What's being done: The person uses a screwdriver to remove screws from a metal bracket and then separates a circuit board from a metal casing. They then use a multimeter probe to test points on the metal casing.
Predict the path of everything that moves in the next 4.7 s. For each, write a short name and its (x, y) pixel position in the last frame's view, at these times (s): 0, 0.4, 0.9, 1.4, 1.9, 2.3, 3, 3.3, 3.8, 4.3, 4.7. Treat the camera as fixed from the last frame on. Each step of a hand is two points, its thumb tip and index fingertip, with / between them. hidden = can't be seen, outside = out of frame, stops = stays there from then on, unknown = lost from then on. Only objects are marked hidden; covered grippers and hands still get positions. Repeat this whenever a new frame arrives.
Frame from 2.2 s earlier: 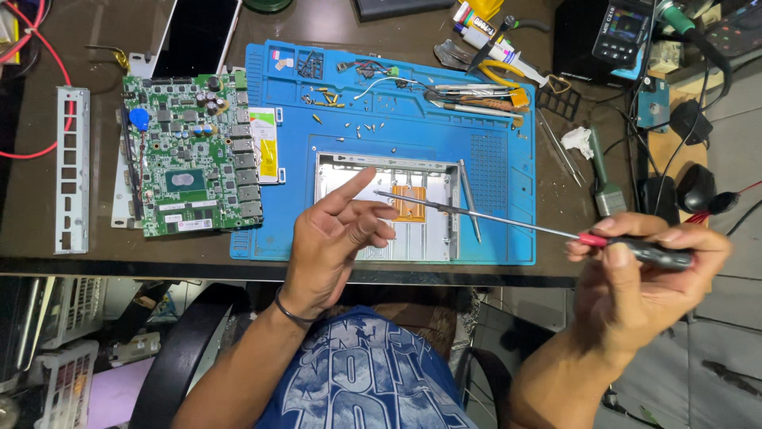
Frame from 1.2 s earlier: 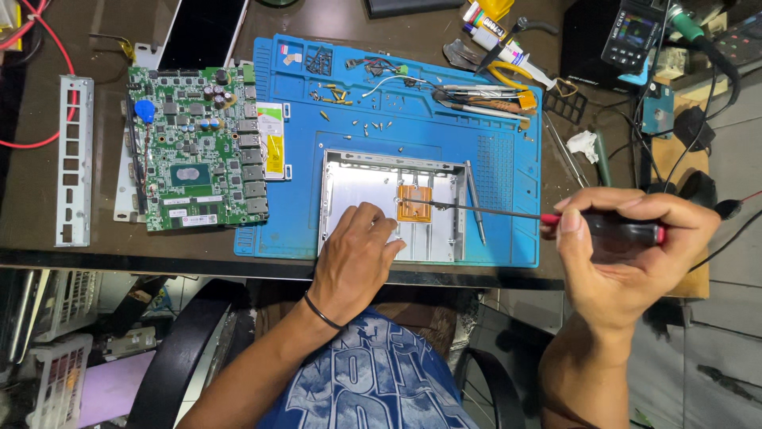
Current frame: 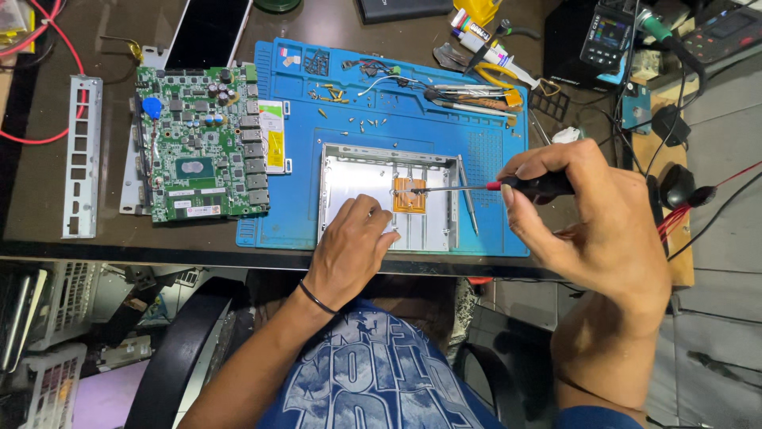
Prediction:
long screwdriver with black and red handle: (486, 187) (491, 186) (488, 193) (466, 170) (457, 161) (458, 163) (452, 168) (452, 171) (458, 168) (439, 170) (444, 168)
left hand: (395, 238)/(388, 219) (395, 236)/(387, 219) (395, 236)/(388, 218) (397, 237)/(392, 217) (348, 191)/(348, 178) (338, 197)/(334, 174) (330, 198)/(327, 175) (320, 199)/(318, 177) (312, 197)/(309, 176) stops
right hand: (509, 191)/(531, 174) (510, 192)/(537, 175) (513, 211)/(525, 192) (492, 183)/(515, 146) (461, 162)/(521, 129) (480, 179)/(494, 129) (474, 184)/(486, 143) (475, 182)/(484, 136) (463, 203)/(508, 144) (509, 186)/(452, 162) (492, 179)/(463, 159)

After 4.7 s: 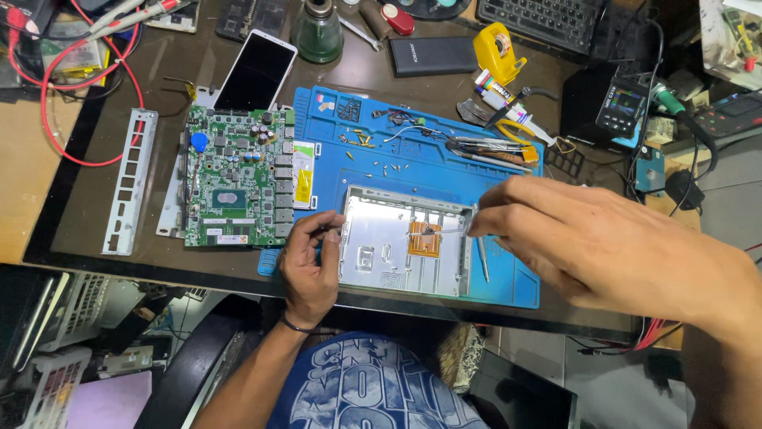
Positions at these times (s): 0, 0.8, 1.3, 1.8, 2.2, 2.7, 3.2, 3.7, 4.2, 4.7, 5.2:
long screwdriver with black and red handle: (462, 230) (472, 223) (480, 234) (472, 224) (473, 221) (453, 220) (449, 212) (506, 218) (503, 173) (539, 182) (511, 152)
right hand: (506, 245)/(481, 224) (469, 244)/(503, 204) (503, 269)/(496, 225) (496, 246)/(493, 234) (492, 243)/(523, 219) (531, 230)/(500, 262) (533, 179)/(483, 219) (552, 188)/(570, 181) (555, 154)/(569, 159) (605, 163)/(615, 172) (562, 139)/(576, 147)

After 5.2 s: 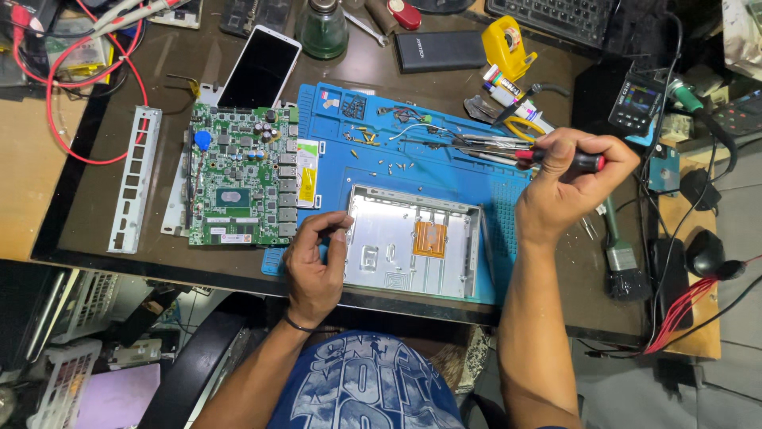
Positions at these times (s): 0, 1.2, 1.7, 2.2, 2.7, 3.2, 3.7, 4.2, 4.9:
long screwdriver with black and red handle: (517, 154) (520, 158) (562, 231) (568, 247) (569, 265) (564, 281) (562, 283) (555, 307) (561, 303)
left hand: (338, 232)/(342, 216) (338, 233)/(344, 217) (391, 230)/(390, 196) (388, 229)/(397, 215) (409, 246)/(400, 224) (404, 232)/(404, 221) (394, 229)/(404, 225) (390, 227)/(397, 229) (398, 235)/(401, 230)
right hand: (570, 141)/(585, 149) (575, 145)/(588, 153) (668, 229)/(662, 232) (673, 244)/(653, 246) (670, 280)/(668, 278) (673, 311)/(671, 302) (666, 309)/(665, 301) (635, 351)/(655, 346) (616, 336)/(677, 349)

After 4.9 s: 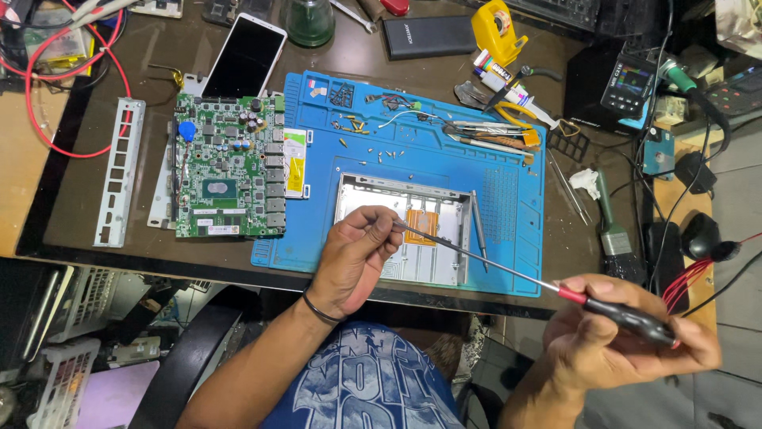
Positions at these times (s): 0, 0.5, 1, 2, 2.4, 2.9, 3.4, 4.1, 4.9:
long screwdriver with black and red handle: (550, 286) (569, 234) (537, 202) (499, 201) (486, 195) (486, 192) (492, 192) (483, 189) (496, 193)
left hand: (388, 223)/(391, 219) (371, 234)/(378, 212) (345, 223)/(355, 195) (347, 235)/(358, 220) (367, 252)/(381, 222) (409, 310)/(424, 296) (365, 224)/(385, 211) (345, 193)/(361, 197) (389, 244)/(391, 244)
right hand: (605, 317)/(666, 328) (624, 238)/(692, 242) (578, 199)/(633, 186) (514, 209)/(541, 180) (533, 194)/(491, 156) (493, 197)/(535, 157) (537, 184)/(509, 144) (492, 196)/(504, 167) (491, 204)/(523, 168)

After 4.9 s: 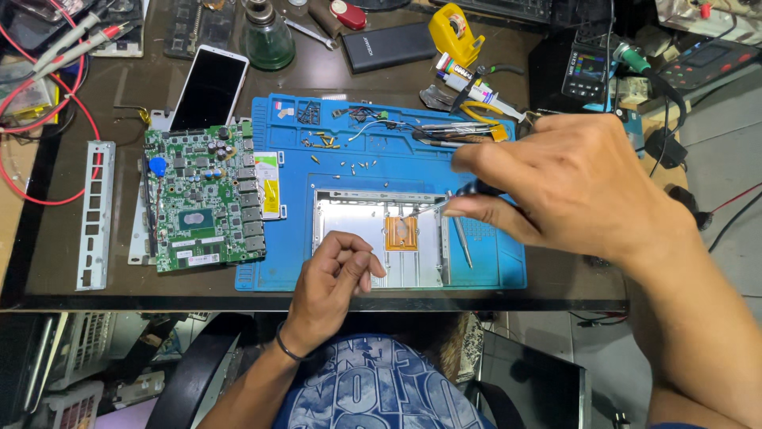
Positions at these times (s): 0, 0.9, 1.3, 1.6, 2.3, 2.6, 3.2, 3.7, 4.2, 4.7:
long screwdriver with black and red handle: (454, 195) (448, 211) (451, 206) (450, 209) (448, 208) (452, 205) (574, 230) (564, 250) (566, 260) (545, 245)
left hand: (366, 255)/(369, 254) (387, 261)/(390, 256) (390, 262)/(391, 259) (393, 260)/(393, 256) (389, 255)/(395, 252) (393, 256)/(397, 252) (401, 253)/(397, 245) (406, 258)/(399, 248) (405, 267)/(397, 257) (396, 265)/(394, 237)
right hand: (449, 208)/(477, 169) (430, 243)/(496, 203) (442, 224)/(513, 190) (434, 223)/(490, 193) (447, 217)/(479, 191) (454, 219)/(508, 195) (635, 214)/(687, 226) (622, 241)/(677, 240) (629, 263)/(681, 251) (595, 232)/(650, 230)

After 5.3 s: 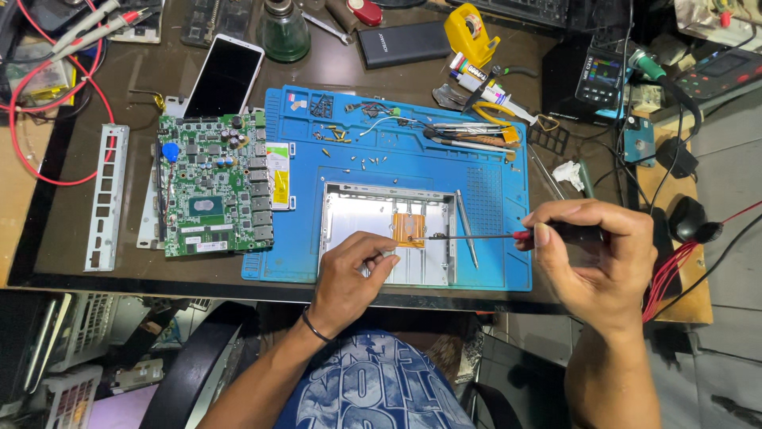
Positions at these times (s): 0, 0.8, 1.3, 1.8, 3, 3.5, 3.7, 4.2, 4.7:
long screwdriver with black and red handle: (510, 236) (525, 253) (565, 263) (557, 268) (523, 248) (494, 244) (484, 246) (466, 248) (455, 230)
left hand: (394, 257)/(397, 248) (404, 260)/(405, 240) (405, 265)/(402, 258) (395, 262)/(391, 251) (402, 270)/(399, 247) (401, 269)/(398, 247) (400, 268)/(398, 248) (397, 267)/(395, 250) (373, 246)/(374, 234)
right hand: (543, 226)/(581, 222) (570, 242)/(619, 236) (642, 254)/(689, 253) (617, 280)/(660, 267) (556, 241)/(614, 239) (524, 242)/(574, 234) (510, 244)/(555, 235) (513, 268)/(499, 266) (457, 247)/(531, 216)

